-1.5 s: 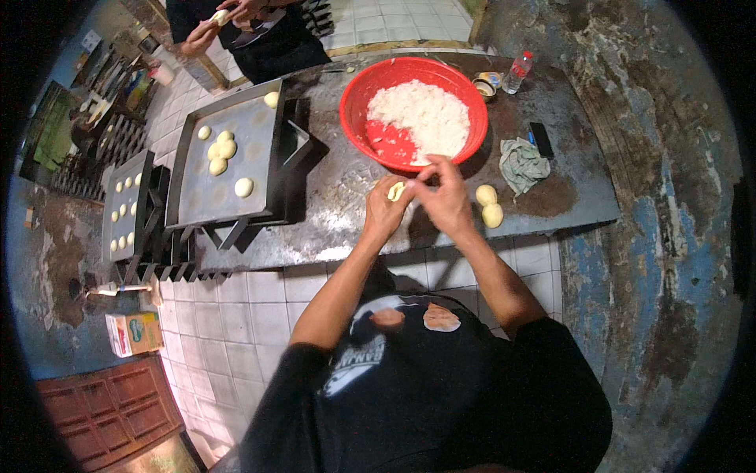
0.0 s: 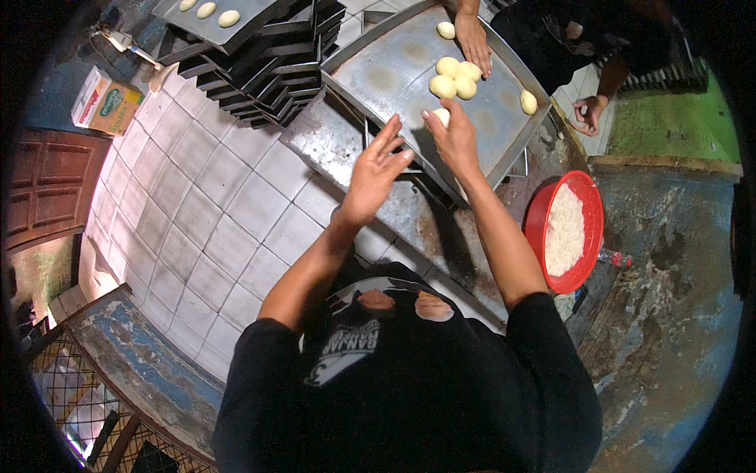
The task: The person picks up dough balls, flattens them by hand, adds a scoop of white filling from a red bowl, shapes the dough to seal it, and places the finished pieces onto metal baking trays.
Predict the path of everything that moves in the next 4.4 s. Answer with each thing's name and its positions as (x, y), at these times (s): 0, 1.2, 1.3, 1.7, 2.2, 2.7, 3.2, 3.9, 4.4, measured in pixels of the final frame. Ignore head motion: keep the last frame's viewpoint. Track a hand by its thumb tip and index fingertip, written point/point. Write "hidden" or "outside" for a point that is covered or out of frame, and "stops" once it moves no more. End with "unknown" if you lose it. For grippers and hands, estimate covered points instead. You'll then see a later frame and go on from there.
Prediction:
dough ball: (441, 117) (412, 116) stops
dough ball: hidden (470, 232) (476, 243) (508, 315) (508, 271) (532, 230) (532, 248) (527, 232) (533, 219)
left hand: (409, 153)/(396, 122) (465, 204)/(469, 214) (475, 214)/(475, 228) (519, 299)/(515, 289) (507, 284)/(522, 257) (534, 242)/(539, 227) (534, 261)/(538, 244) (530, 243)/(534, 228) (534, 233)/(541, 213)
right hand: (422, 121)/(435, 112) (472, 240)/(483, 222) (478, 253)/(489, 236) (525, 319)/(529, 305) (557, 279)/(556, 273) (546, 252)/(547, 250) (550, 252)/(552, 249) (542, 255)/(540, 253) (519, 249)/(519, 248)

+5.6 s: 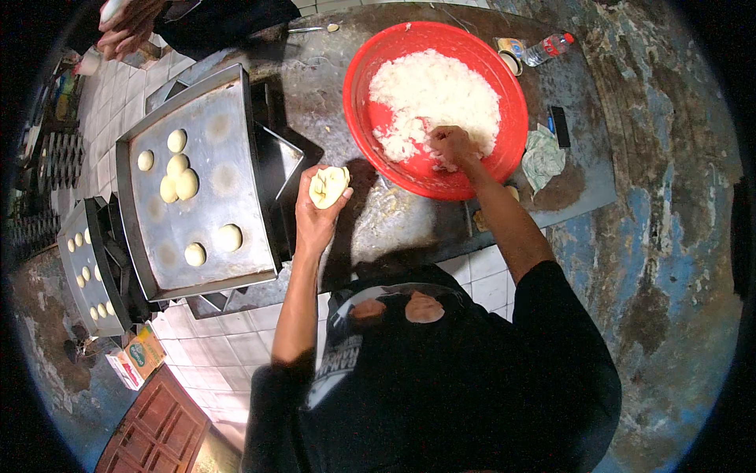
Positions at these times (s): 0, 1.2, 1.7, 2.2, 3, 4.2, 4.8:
dough ball: (328, 186) (423, 183) (451, 271) (435, 335) (276, 347) (165, 258) (165, 258)
dough ball: (169, 190) (169, 190) (169, 190) (169, 190) (169, 190) (145, 210) (329, 325)
left hand: (350, 192)/(331, 172) (449, 198)/(426, 164) (476, 269)/(473, 254) (453, 321)/(448, 298) (248, 340)/(258, 302) (173, 319)/(174, 306) (305, 312)/(324, 313)
right hand: (432, 145)/(428, 141) (442, 176)/(449, 147) (469, 262)/(481, 240) (449, 332)/(456, 301) (267, 329)/(259, 319) (154, 208)/(152, 197) (329, 315)/(326, 299)

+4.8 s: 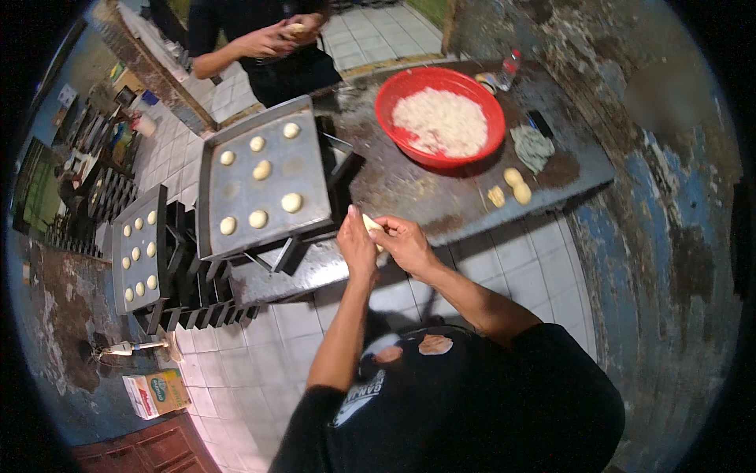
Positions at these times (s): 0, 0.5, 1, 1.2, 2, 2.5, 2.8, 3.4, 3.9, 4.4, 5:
dough ball: (372, 229) (403, 237) (377, 176) (386, 165) (457, 189) (451, 215) (436, 249) (370, 223) (258, 166) (255, 176) (255, 176)
left hand: (353, 208)/(368, 223) (418, 243)/(407, 220) (393, 175)/(381, 165) (401, 164)/(391, 154) (472, 198)/(455, 177) (469, 200)/(461, 191) (449, 238)/(433, 221) (345, 211)/(364, 196) (230, 220)/(223, 216) (236, 235)/(219, 219) (329, 254)/(349, 211)
right hand: (372, 236)/(370, 226) (419, 194)/(417, 191) (438, 158)/(436, 155) (441, 144)/(441, 145) (469, 184)/(465, 161) (465, 206)/(464, 185) (450, 230)/(438, 204) (370, 231)/(365, 205) (254, 176)/(259, 162) (240, 155)/(249, 156) (632, 99)/(634, 75)

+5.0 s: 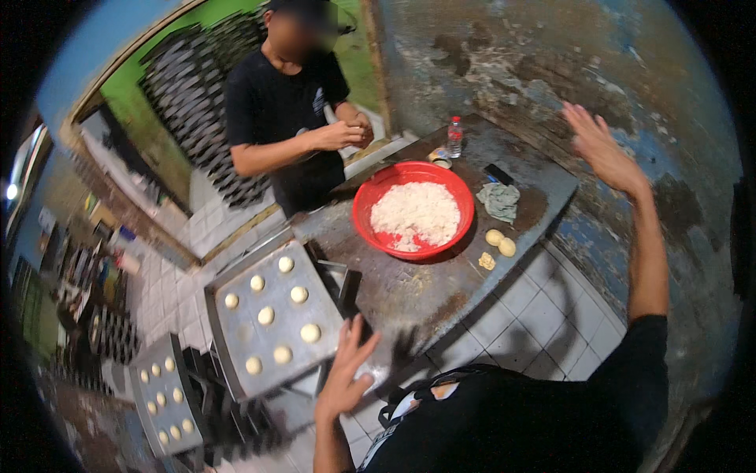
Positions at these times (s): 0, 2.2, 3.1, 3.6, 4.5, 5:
left hand: (377, 375)/(378, 333) (397, 415)/(386, 387) (265, 399)/(251, 393) (283, 381)/(269, 371) (284, 382)/(263, 370) (246, 389)/(237, 377)
right hand: (573, 138)/(568, 110) (592, 145)/(568, 148) (396, 304)/(392, 302) (425, 229)/(423, 225) (294, 309)/(286, 300) (356, 321)/(359, 321)

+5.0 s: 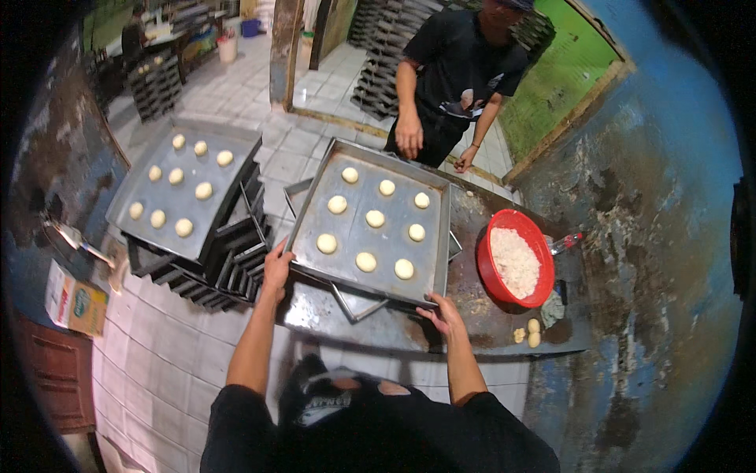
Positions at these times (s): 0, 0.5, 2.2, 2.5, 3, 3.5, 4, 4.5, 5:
dough ball: hidden hidden (389, 234) (389, 234) (389, 234) (385, 232) (486, 313) (512, 357) (524, 334)
metal baking tray: (373, 222) (319, 243) (176, 169) stops
metal baking tray: hidden (424, 270) (424, 270) (424, 270) (386, 235) (374, 226) (383, 238) stops
left hand: (293, 257)/(290, 238) (224, 313)/(216, 279) (350, 362)/(359, 351) (372, 345)/(381, 328) (370, 290)/(366, 268) (370, 286)/(364, 270) (469, 300)/(469, 308) (490, 359)/(486, 349) (515, 348)/(512, 337)
right hand: (432, 293)/(427, 294) (413, 326)/(410, 322) (364, 394)/(366, 387) (401, 421)/(398, 422) (431, 295)/(428, 300) (386, 236)/(388, 237) (471, 318)/(476, 309) (504, 359)/(504, 353) (513, 346)/(521, 342)

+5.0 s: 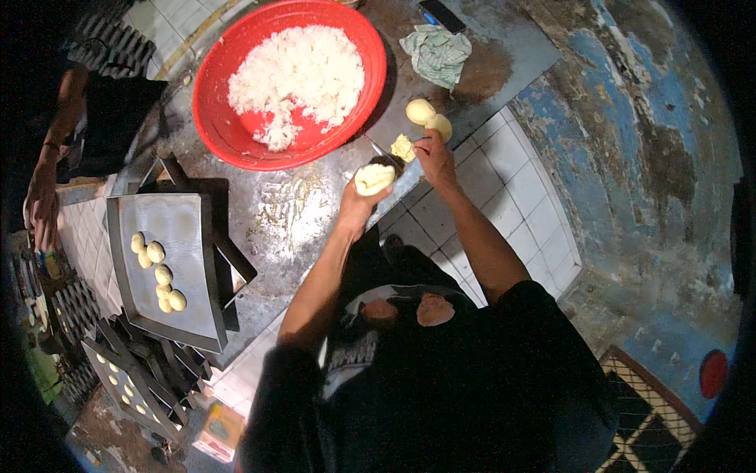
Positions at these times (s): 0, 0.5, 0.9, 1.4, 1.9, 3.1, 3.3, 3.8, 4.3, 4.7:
dough ball: (373, 179) (407, 144) (446, 146) (367, 194) (234, 226) (329, 209) (356, 223) (360, 305) (294, 315) (219, 345)
small dough scrap: (412, 147) (443, 183) hidden hidden hidden hidden hidden hidden hidden hidden
left hand: (392, 189)/(381, 169) (423, 155)/(415, 141) (438, 144)/(426, 137) (361, 199)/(347, 185) (272, 208)/(232, 202) (355, 178)/(322, 171) (366, 190)/(355, 184) (353, 260)/(322, 245) (274, 294)/(275, 265) (210, 327)/(208, 301)
right hand: (415, 150)/(423, 134) (447, 184)/(450, 163) (441, 154)/(442, 123) (373, 192)/(364, 174) (301, 131)/(297, 128) (352, 180)/(324, 164) (370, 192)/(354, 164) (358, 272)/(327, 263) (286, 299)/(259, 278) (216, 320)/(223, 318)

